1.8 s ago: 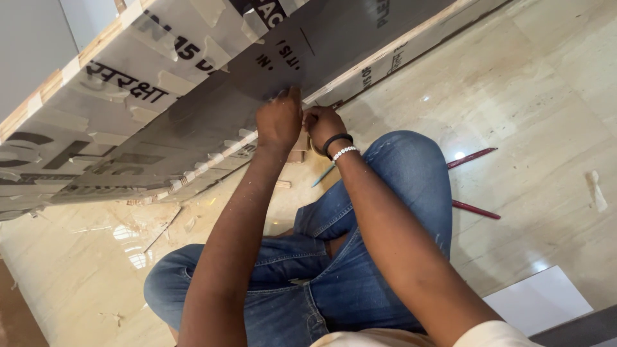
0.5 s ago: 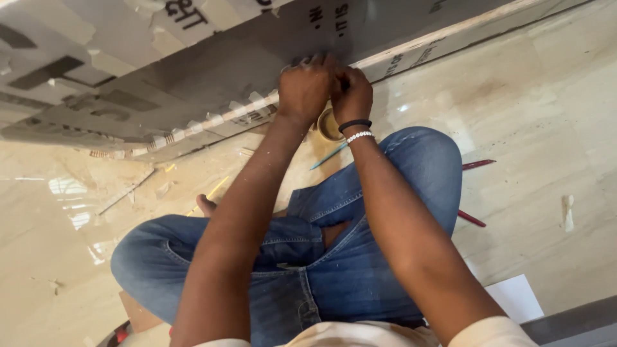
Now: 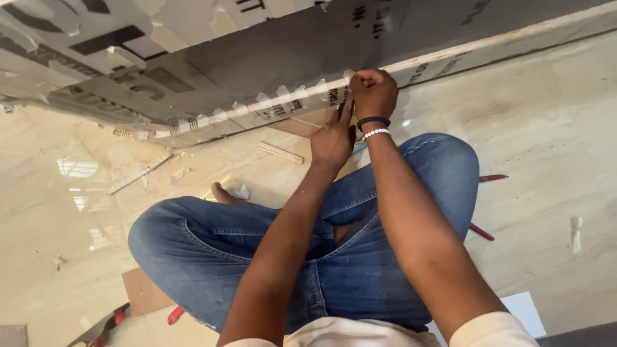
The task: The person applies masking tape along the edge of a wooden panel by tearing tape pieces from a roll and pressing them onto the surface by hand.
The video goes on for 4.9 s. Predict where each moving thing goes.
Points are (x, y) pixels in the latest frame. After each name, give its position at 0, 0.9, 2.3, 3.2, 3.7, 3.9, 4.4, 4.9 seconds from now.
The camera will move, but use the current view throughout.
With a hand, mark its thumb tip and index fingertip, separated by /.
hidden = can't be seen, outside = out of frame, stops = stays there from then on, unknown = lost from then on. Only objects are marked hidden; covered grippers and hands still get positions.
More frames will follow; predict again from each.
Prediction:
masking tape roll: (355, 124) (355, 124) (352, 115) (320, 125) (317, 121) (319, 124) (325, 138) (323, 137)
piece of masking tape: (348, 79) (359, 81) (311, 80) stops
left hand: (352, 130)/(348, 94) (358, 117)/(350, 74) (318, 113)/(321, 118) (328, 131)/(319, 109) (330, 139)/(316, 105) (331, 141)/(317, 107) (317, 124)/(318, 124) (308, 114)/(306, 114)
right hand: (355, 77)/(357, 77) (370, 65)/(377, 69) (350, 124)/(360, 120) (339, 136)/(338, 130) (337, 129)/(328, 125) (331, 127)/(331, 129) (329, 133)/(332, 132) (327, 129)/(327, 130)

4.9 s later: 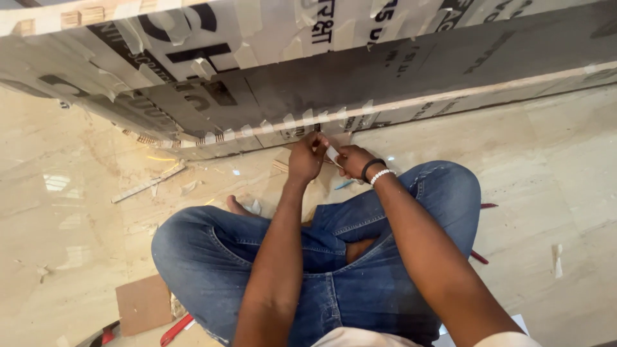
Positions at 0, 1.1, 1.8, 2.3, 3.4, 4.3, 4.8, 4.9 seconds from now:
masking tape roll: (337, 161) (345, 175) (332, 189) stops
piece of masking tape: (332, 152) (352, 127) (385, 121) (382, 116) (381, 115) (372, 115) (386, 110) (390, 109)
left hand: (323, 141)/(321, 141) (336, 119)/(333, 114) (387, 116)/(388, 108) (389, 107)/(387, 103) (390, 106)/(389, 102) (378, 115)/(372, 104) (345, 171)/(341, 163) (351, 175)/(345, 164)
right hand: (337, 156)/(335, 157) (342, 156)/(346, 152) (374, 134)/(363, 135) (377, 122)/(358, 124) (364, 127)/(363, 126) (368, 121)/(369, 122) (386, 110)/(383, 116) (387, 109)/(385, 116)

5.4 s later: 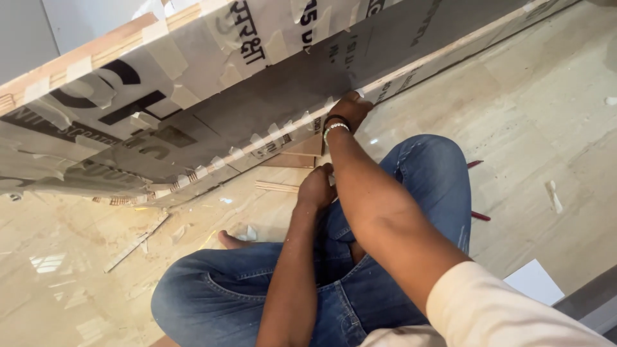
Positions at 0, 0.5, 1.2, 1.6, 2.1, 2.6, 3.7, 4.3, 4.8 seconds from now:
masking tape roll: (328, 183) (328, 183) (328, 183) (328, 183) (328, 183) (330, 186) (347, 140) (336, 158) (342, 147)
piece of masking tape: (359, 93) (358, 89) (365, 79) (366, 80) (362, 83) (362, 83) hidden hidden hidden
left hand: (341, 184)/(333, 169) (342, 165)/(329, 158) (342, 164)/(331, 158) (339, 163)/(329, 156) (330, 156)/(323, 152) (322, 176)/(321, 169) (326, 141)/(326, 135) (318, 145)/(322, 148) (326, 137)/(326, 137)
right hand: (356, 93)/(357, 104) (376, 99)/(367, 101) (331, 97)/(363, 83) (349, 92)/(362, 81) (373, 99)/(368, 100) (370, 99)/(369, 101) (360, 111)/(349, 133) (333, 138)/(343, 147) (350, 120)/(336, 138)

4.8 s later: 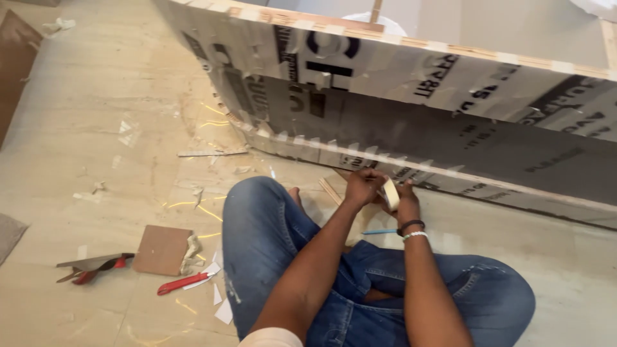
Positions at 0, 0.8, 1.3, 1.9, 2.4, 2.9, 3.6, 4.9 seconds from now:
masking tape roll: (389, 195) (385, 184) (387, 189) (388, 179) (386, 176) (377, 177) (383, 216) (404, 213)
piece of masking tape: hidden hidden hidden hidden hidden (367, 167) (371, 164) (405, 172)
left hand: (385, 178)/(385, 178) (383, 173)/(378, 172) (380, 174)/(381, 179) (373, 167)/(371, 163) (373, 164)/(372, 168) (362, 154)/(362, 153) (361, 160)/(359, 157) (408, 183)/(410, 177)
right hand: (411, 180)/(389, 186) (389, 176)/(388, 177) (383, 191)/(386, 194) (374, 180)/(377, 175) (369, 190)/(376, 175) (372, 187)/(373, 181) (352, 210)/(365, 197) (400, 179)/(398, 179)

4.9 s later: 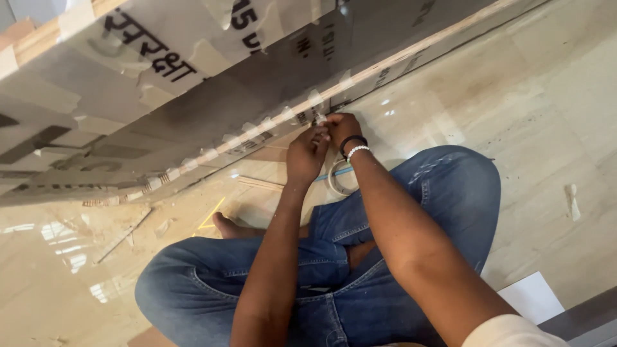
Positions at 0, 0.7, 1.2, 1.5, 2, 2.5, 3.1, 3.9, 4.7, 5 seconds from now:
masking tape roll: (345, 177) (345, 177) (345, 177) (345, 177) (345, 177) (345, 177) (345, 177) (331, 144) (311, 134) (331, 123)
piece of masking tape: (321, 120) (315, 118) (321, 114) (333, 111) (341, 106) hidden hidden hidden hidden hidden
left hand: (326, 137)/(324, 129) (315, 123)/(317, 121) (316, 119)/(318, 117) (310, 121)/(315, 117) (308, 123)/(313, 119) (307, 127)/(313, 121) (341, 164)/(326, 161) (318, 132)/(322, 141) (292, 129)/(295, 118) (307, 129)/(310, 113)
right hand: (326, 124)/(324, 126) (322, 120)/(321, 118) (332, 114)/(333, 117) (341, 107)/(323, 117) (362, 95)/(322, 103) (346, 107)/(331, 115) (323, 125)/(326, 132) (325, 152)/(333, 146) (317, 149)/(310, 138) (349, 119)/(334, 115)

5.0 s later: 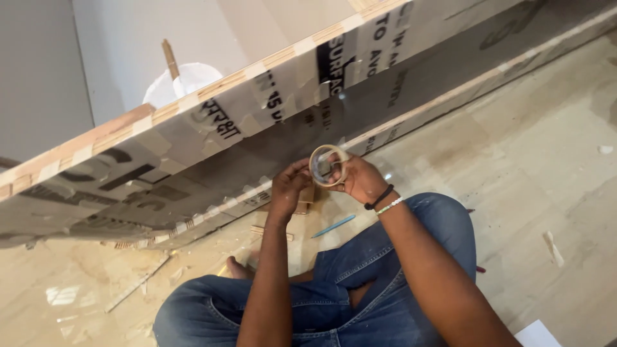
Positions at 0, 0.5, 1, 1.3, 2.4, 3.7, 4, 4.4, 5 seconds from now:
masking tape roll: (329, 166) (334, 166) (325, 175) (324, 182) (314, 178) (336, 224) stops
piece of masking tape: hidden hidden hidden hidden hidden (330, 184) (330, 171) (334, 169) (345, 159)
left hand: (308, 173)/(311, 161) (317, 175)/(313, 158) (304, 170)/(306, 171) (306, 173)/(309, 177) (300, 170)/(301, 170) (324, 179)/(320, 175) (331, 164)/(329, 162) (336, 163)/(335, 158) (346, 154)/(344, 152)
right hand: (343, 165)/(331, 162) (351, 148)/(330, 155) (338, 162)/(328, 171) (327, 181)/(328, 186) (322, 188)/(317, 162) (335, 186)/(338, 180) (330, 177)/(328, 171) (331, 165)/(332, 170) (343, 156)/(344, 160)

